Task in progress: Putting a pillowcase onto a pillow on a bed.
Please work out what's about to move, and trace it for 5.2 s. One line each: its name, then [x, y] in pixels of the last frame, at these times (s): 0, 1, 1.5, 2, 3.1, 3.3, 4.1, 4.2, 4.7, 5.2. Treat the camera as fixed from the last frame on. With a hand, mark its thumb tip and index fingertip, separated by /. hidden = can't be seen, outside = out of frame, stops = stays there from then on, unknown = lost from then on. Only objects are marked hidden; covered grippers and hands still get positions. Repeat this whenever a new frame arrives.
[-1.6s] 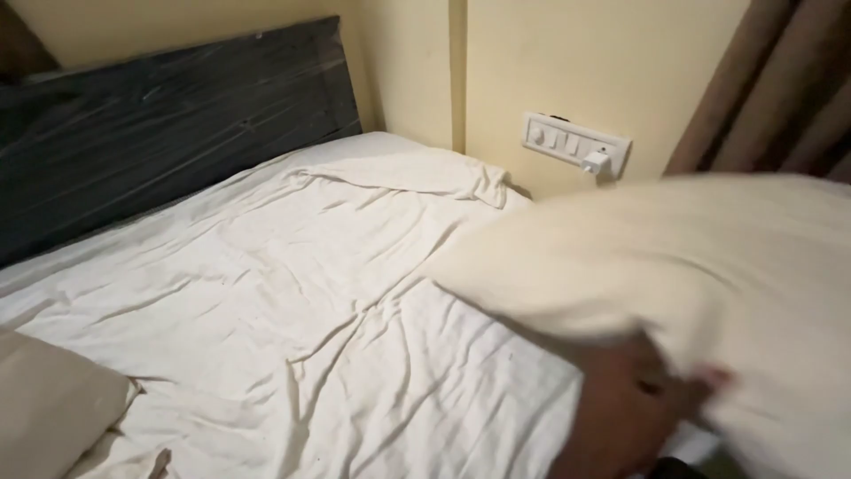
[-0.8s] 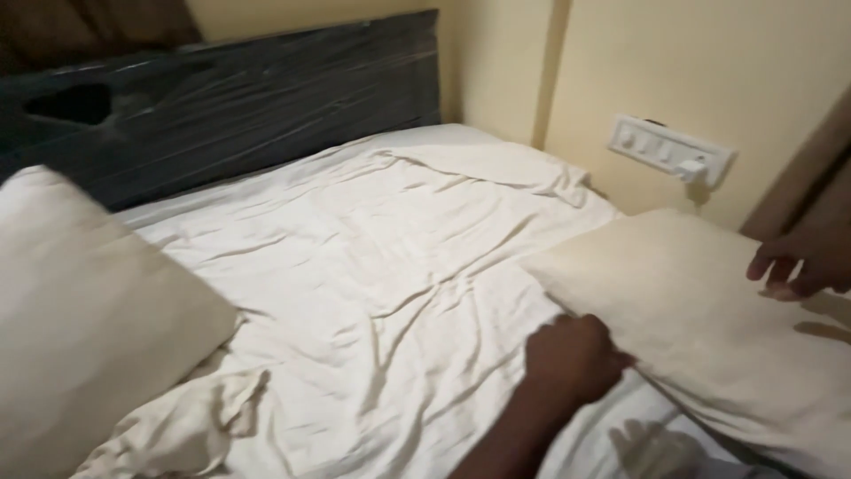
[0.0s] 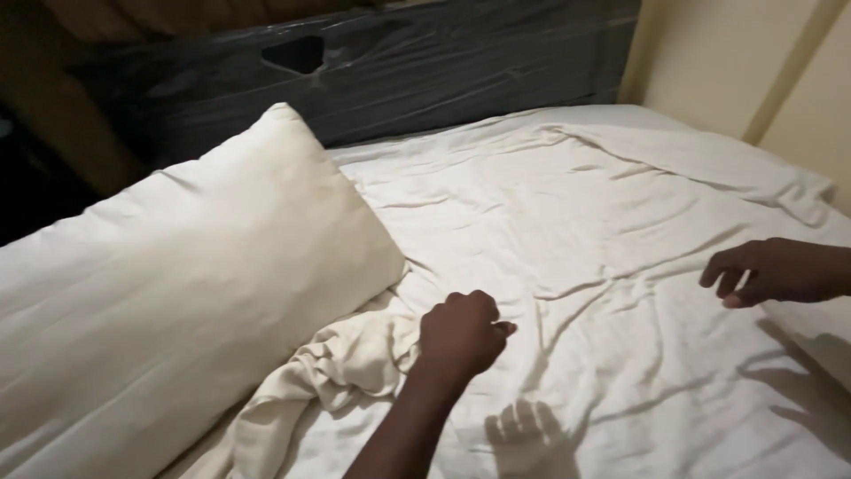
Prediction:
bare off-white pillow: [179, 293] [179, 293] [183, 269] [193, 282] [369, 197] [460, 177] [675, 250] [661, 272] [661, 287] [692, 285]
left hand: [512, 329]/[487, 328] [129, 331]/[98, 303] unknown
right hand: [722, 304]/[714, 286] [356, 241]/[355, 208] [349, 230]/[375, 193] [351, 228]/[355, 218] [596, 166]/[602, 151] [700, 172]/[708, 157] outside outside outside outside

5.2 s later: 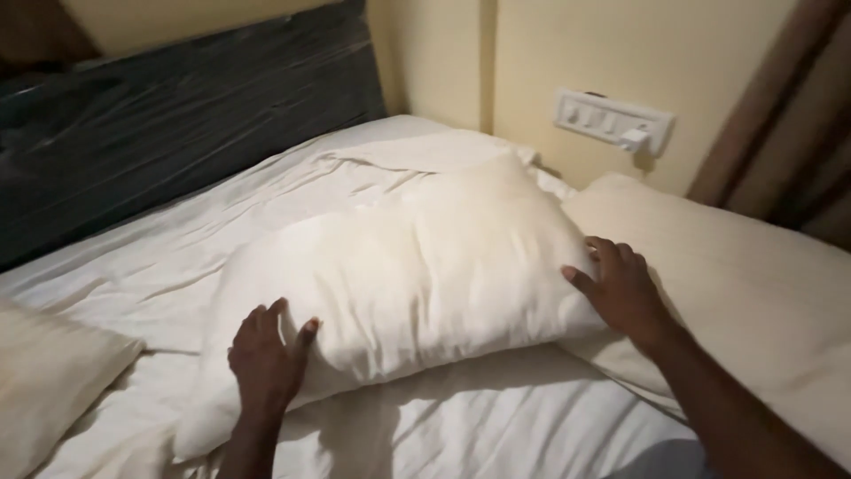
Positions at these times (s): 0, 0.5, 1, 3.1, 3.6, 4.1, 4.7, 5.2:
cream pillow in striped case: [745, 306] [745, 306] [847, 388] outside outside outside hidden hidden
bare off-white pillow: [412, 279] [412, 279] [412, 279] [412, 279] [412, 279] [412, 279] [412, 279] [448, 298]
left hand: [316, 326]/[279, 304] [594, 308]/[574, 253] [726, 372]/[734, 334] outside outside [481, 382]/[497, 358] [313, 391]/[289, 358] [290, 384]/[226, 390]
right hand: [570, 272]/[598, 241] [778, 272]/[786, 247] [805, 294]/[833, 284] unknown

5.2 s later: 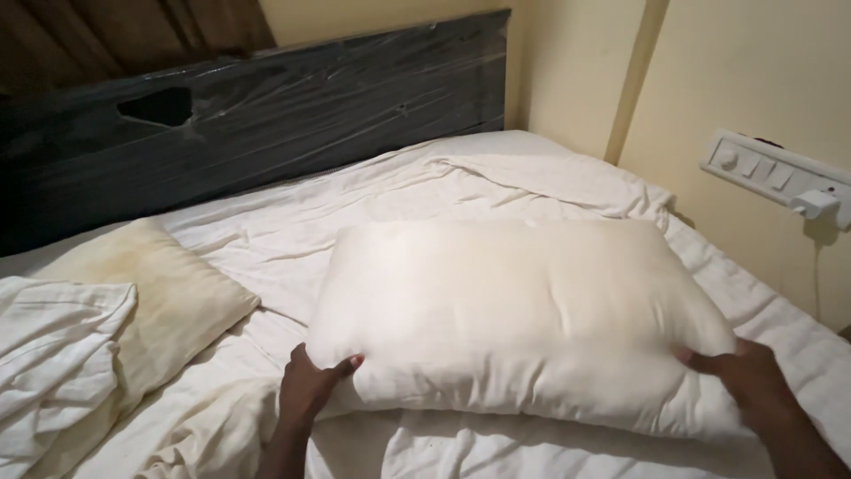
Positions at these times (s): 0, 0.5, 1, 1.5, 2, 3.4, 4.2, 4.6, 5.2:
bare off-white pillow: [525, 326] [545, 340] [561, 343] stops
cream pillowcase: [213, 432] [213, 432] [213, 432] [213, 432] [213, 432] [213, 432] [213, 432] [213, 432] [195, 468]
left hand: [357, 360]/[304, 349] [339, 351]/[331, 350] [549, 355]/[520, 300] [546, 294]/[524, 260] [470, 257]/[446, 242] [539, 318]/[524, 288] [426, 401]/[387, 354] [341, 389]/[331, 393] [287, 390]/[265, 375]

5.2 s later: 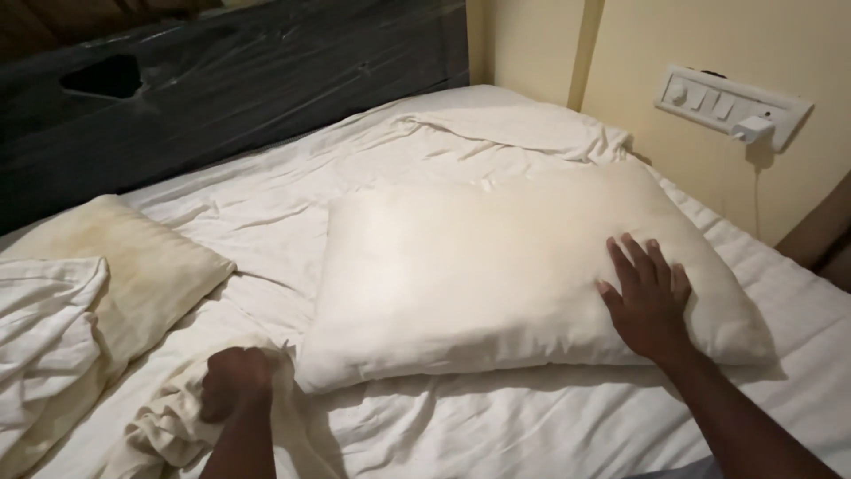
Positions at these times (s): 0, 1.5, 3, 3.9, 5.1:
cream pillowcase: [186, 419] [344, 386] [449, 340] [440, 331] [424, 93]
left hand: [263, 329]/[240, 319] [481, 354]/[475, 300] [368, 293]/[364, 281] [321, 269]/[314, 232] [170, 34]/outside
right hand: [600, 287]/[611, 245] [565, 296]/[548, 283] [652, 298]/[628, 251] [701, 264]/[653, 229] outside

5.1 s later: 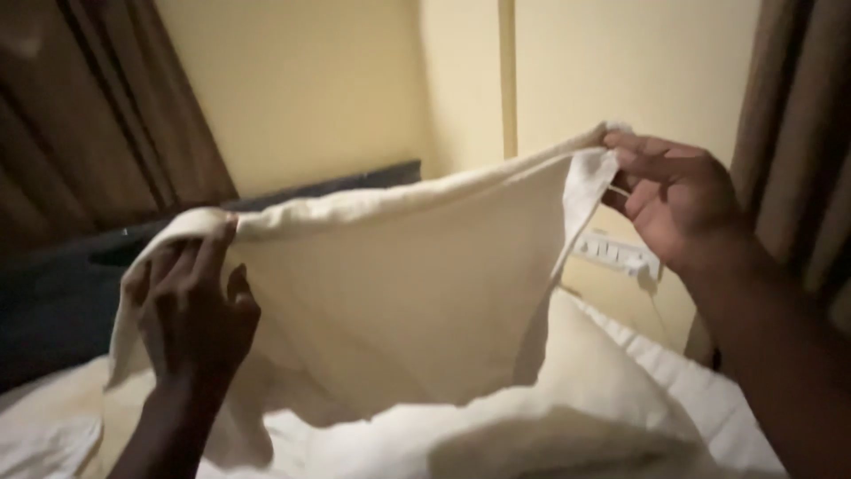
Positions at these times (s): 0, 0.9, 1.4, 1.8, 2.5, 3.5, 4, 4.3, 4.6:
cream pillowcase: [386, 299] [389, 368] [368, 395] [368, 395] [368, 395] [352, 411] [348, 416] [342, 404] [291, 369]
left hand: [244, 273]/[229, 217] [327, 345]/[294, 308] [372, 411]/[343, 389] [401, 434]/[369, 397] [413, 452]/[374, 407] [265, 456]/[238, 453] [222, 466]/[225, 465] [172, 431]/[181, 423] [106, 405]/[110, 390]
right hand: [628, 153]/[605, 136] [488, 292]/[505, 258] [490, 367]/[490, 339] [498, 390]/[498, 349] [502, 364]/[494, 332] [441, 351]/[455, 356] [447, 332]/[459, 339] [440, 319]/[446, 322] [429, 279]/[424, 283]

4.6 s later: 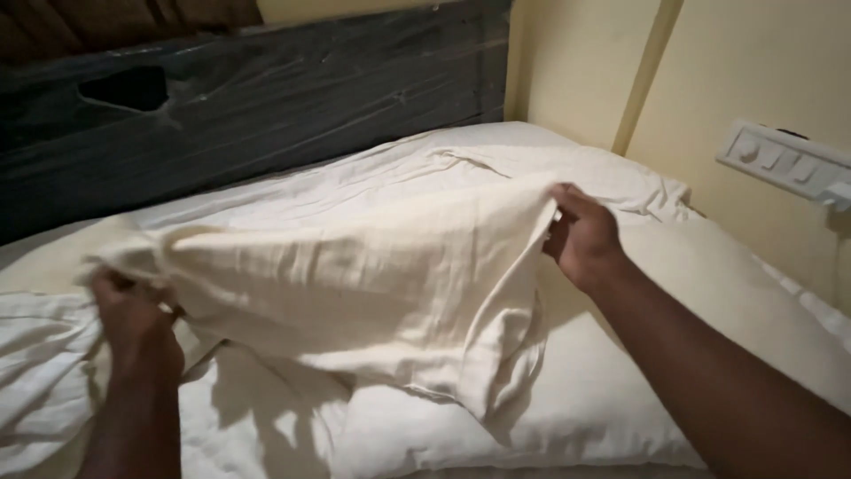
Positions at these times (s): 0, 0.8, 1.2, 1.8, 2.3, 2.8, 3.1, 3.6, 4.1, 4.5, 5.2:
cream pillowcase: [366, 293] [368, 321] [366, 329] [357, 343] [352, 348] [353, 351] [351, 341] [354, 337] [345, 347] [350, 346] [340, 352]
left hand: [135, 283]/[140, 264] [428, 348]/[432, 351] [387, 357]/[406, 353] [413, 360]/[414, 361] [413, 365]/[426, 364] [462, 389]/[438, 369] [410, 369]/[409, 368] [384, 362]/[393, 355] [421, 367]/[398, 371] [346, 356]/[361, 355] [462, 395]/[399, 334]
right hand: [559, 192]/[547, 196] [518, 324]/[503, 305] [529, 376]/[513, 345] [525, 391]/[507, 358] [466, 406]/[458, 381] [463, 416]/[456, 396] [452, 414]/[450, 387] [451, 446]/[442, 394] [440, 465]/[421, 392] [457, 464]/[430, 397] [444, 468]/[455, 409]

